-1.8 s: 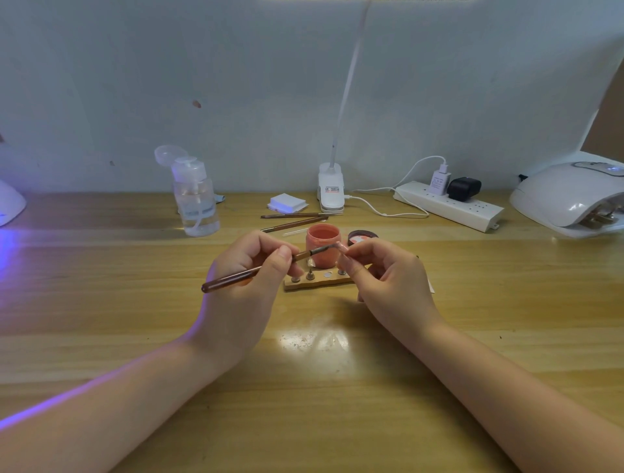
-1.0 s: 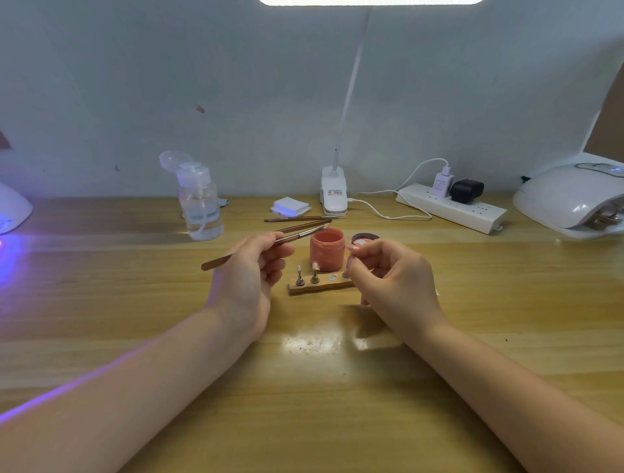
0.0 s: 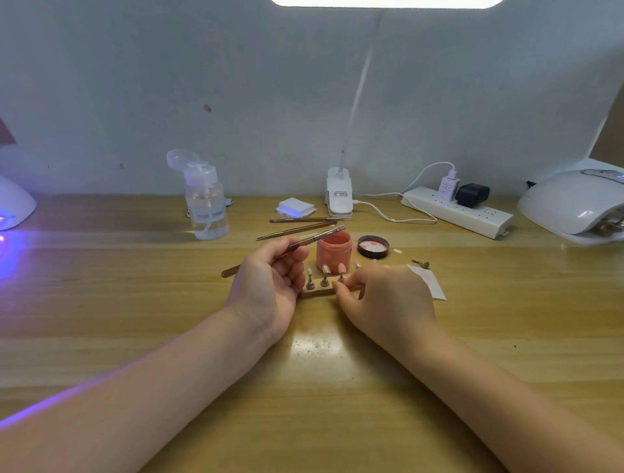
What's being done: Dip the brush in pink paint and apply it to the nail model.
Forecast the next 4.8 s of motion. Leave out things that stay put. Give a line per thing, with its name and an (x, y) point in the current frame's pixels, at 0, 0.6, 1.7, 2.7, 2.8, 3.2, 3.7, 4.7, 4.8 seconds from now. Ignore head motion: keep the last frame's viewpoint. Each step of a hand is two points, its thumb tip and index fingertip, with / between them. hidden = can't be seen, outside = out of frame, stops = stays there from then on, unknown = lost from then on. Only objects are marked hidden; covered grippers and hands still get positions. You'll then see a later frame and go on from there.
brown-handled nail brush: (284, 252) (292, 254) (308, 284) (293, 205) (305, 193) (322, 209) (265, 212) (306, 281) (304, 288)
wooden nail stand base: (330, 287) (320, 293) (348, 288) stops
pink nail tip on metal peg: (325, 276) (326, 277) (367, 255) (362, 260) stops
left hand: (288, 242)/(301, 241) (296, 245)/(309, 244) (334, 272)/(344, 268) (308, 197)/(315, 209) (317, 196)/(320, 208) (331, 221)/(329, 227) (273, 210)/(280, 213) (331, 266)/(342, 264) (327, 272)/(336, 273)
right hand: (334, 277)/(341, 282) (328, 275)/(325, 278) (365, 262)/(365, 259) (360, 267)/(360, 269) (360, 266)/(361, 268) (362, 266)/(363, 267) (362, 266)/(360, 264) (363, 264)/(362, 259) (363, 264)/(363, 259)

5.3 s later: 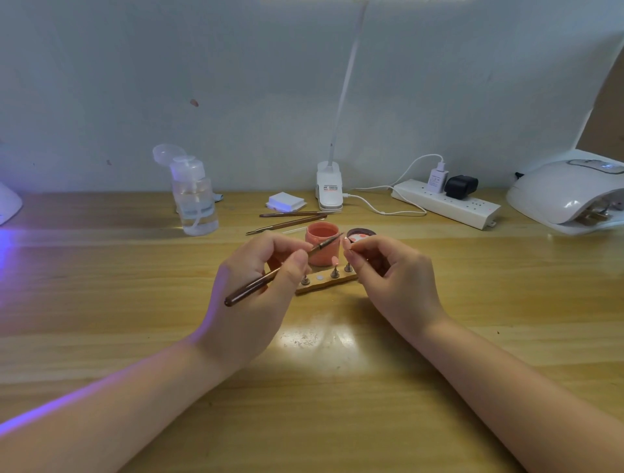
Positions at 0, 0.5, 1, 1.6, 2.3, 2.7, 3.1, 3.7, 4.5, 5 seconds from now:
left hand: (305, 256)/(316, 254) (312, 261)/(315, 266) (310, 257)/(318, 259) (296, 255)/(309, 259) (296, 253)/(310, 260) (301, 251)/(312, 250) (308, 256)/(321, 254) (306, 254)/(312, 256) (310, 263)/(316, 264) (309, 254)/(320, 253)

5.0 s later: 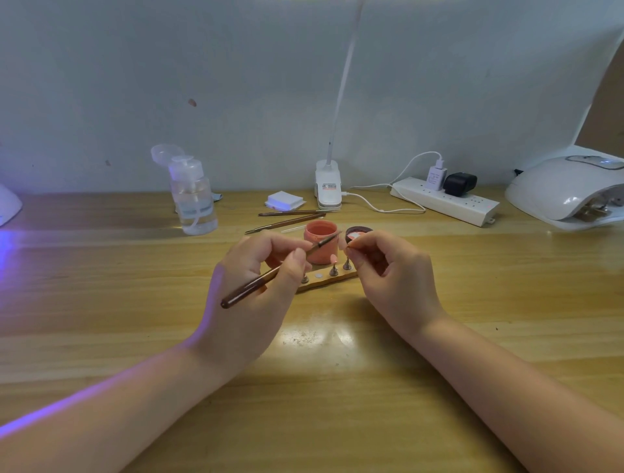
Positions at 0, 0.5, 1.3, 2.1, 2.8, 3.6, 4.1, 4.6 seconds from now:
brown-handled nail brush: (282, 268) (285, 276) (274, 265) (287, 270) (279, 264) (285, 264) (268, 258) (266, 252)
pink nail tip on metal peg: (344, 245) (345, 244) (346, 244) (349, 243) (347, 242) (351, 240) (361, 234) (329, 247)
left hand: (306, 252)/(318, 251) (311, 260)/(320, 259) (291, 249)/(305, 252) (307, 258)/(319, 251) (300, 250)/(310, 247) (306, 251)/(315, 248) (287, 241)/(297, 240) (278, 236)/(289, 236)
right hand: (350, 251)/(348, 248) (349, 252)/(348, 248) (346, 253)/(346, 248) (347, 253)/(347, 247) (351, 250)/(350, 247) (355, 249)/(352, 247) (360, 241)/(359, 239) (328, 254)/(324, 255)

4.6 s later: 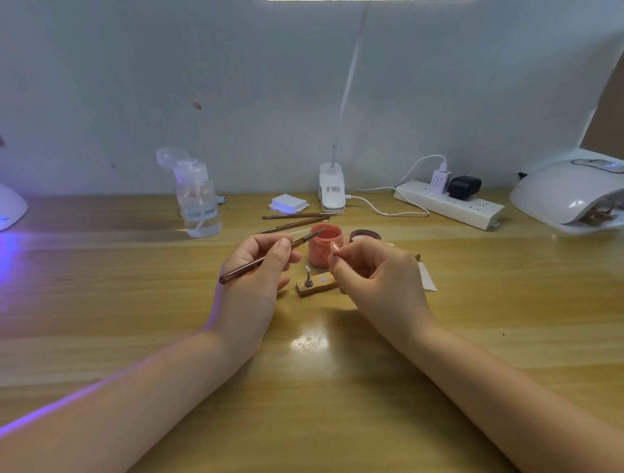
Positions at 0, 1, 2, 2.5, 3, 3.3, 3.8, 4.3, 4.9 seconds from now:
brown-handled nail brush: (271, 256) (279, 257) (258, 259) (281, 271) (275, 268) (267, 264) (268, 263) (265, 262) (257, 259)
wooden nail stand base: (325, 284) (322, 287) (342, 281) (342, 281) (342, 281) (342, 281) (342, 281) (342, 281) (339, 287)
pink nail tip on metal peg: (334, 252) (328, 271) stops
white-tipped metal peg: (308, 277) (320, 275) (347, 253) (360, 247) (359, 244) (321, 272) (319, 277) (292, 275) (292, 275)
left hand: (283, 240)/(294, 240) (290, 244)/(301, 241) (270, 245)/(284, 242) (298, 257)/(305, 249) (292, 255)/(300, 247) (281, 248)/(289, 242) (280, 248)/(288, 245) (279, 249)/(287, 243) (270, 243)/(279, 239)
right hand: (333, 258)/(329, 259) (312, 272)/(320, 279) (341, 259)/(345, 244) (357, 257)/(358, 245) (356, 254)/(353, 237) (319, 278)/(319, 275) (319, 276)/(330, 286) (374, 266)/(401, 278) (361, 280)/(367, 262)

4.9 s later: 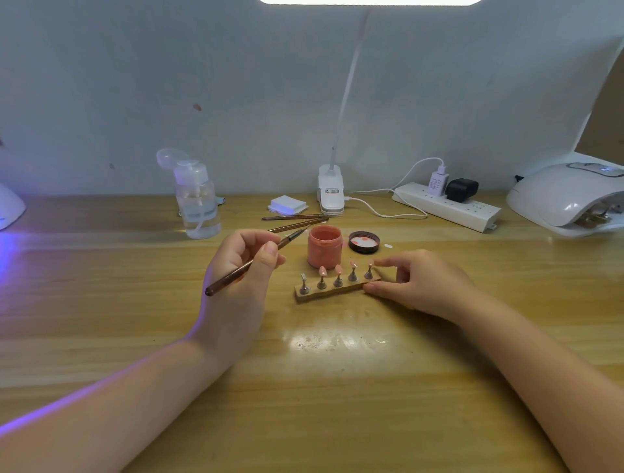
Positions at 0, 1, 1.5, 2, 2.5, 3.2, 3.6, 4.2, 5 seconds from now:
brown-handled nail brush: (257, 260) (257, 260) (258, 260) (260, 262) (277, 209) (303, 198) (258, 205) (267, 247) (291, 282)
wooden nail stand base: (338, 288) (326, 281) stops
pink nail tip on metal peg: (353, 272) (353, 272) (353, 272) (343, 270) (348, 267) (350, 274) (350, 265) (350, 254) (345, 256)
left hand: (271, 245)/(280, 240) (269, 245)/(279, 241) (270, 245)/(278, 240) (275, 247)/(282, 242) (292, 205)/(297, 218) (311, 198)/(313, 203) (265, 207)/(270, 208) (281, 227)/(293, 229) (314, 267)/(324, 266)
right hand: (360, 282)/(366, 263) (355, 271)/(358, 258) (329, 270)/(342, 279) (337, 261)/(346, 277) (347, 268)/(344, 269) (347, 269)/(348, 276) (346, 271)/(348, 268) (350, 262)/(349, 261) (348, 262)/(349, 258)

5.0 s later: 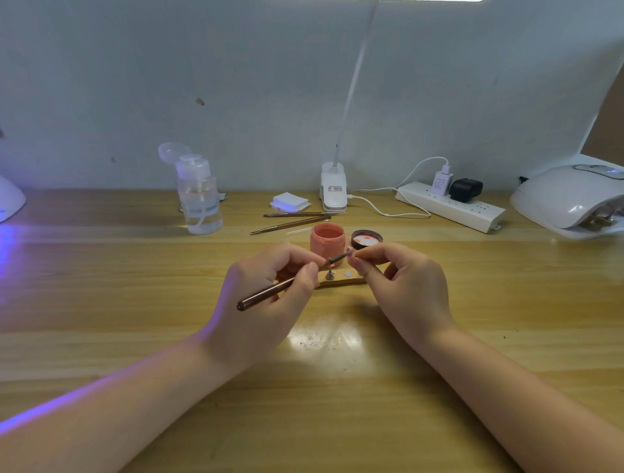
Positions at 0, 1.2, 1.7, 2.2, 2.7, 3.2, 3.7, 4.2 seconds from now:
brown-handled nail brush: (294, 280) (285, 247) (317, 185) (292, 189) (296, 195) (304, 194) (257, 201) (281, 241)
left hand: (318, 264)/(328, 264) (305, 233)/(321, 229) (318, 193)/(319, 200) (295, 193)/(300, 201) (301, 200)/(303, 207) (308, 199)/(310, 206) (265, 203)/(272, 206) (284, 234)/(301, 238)

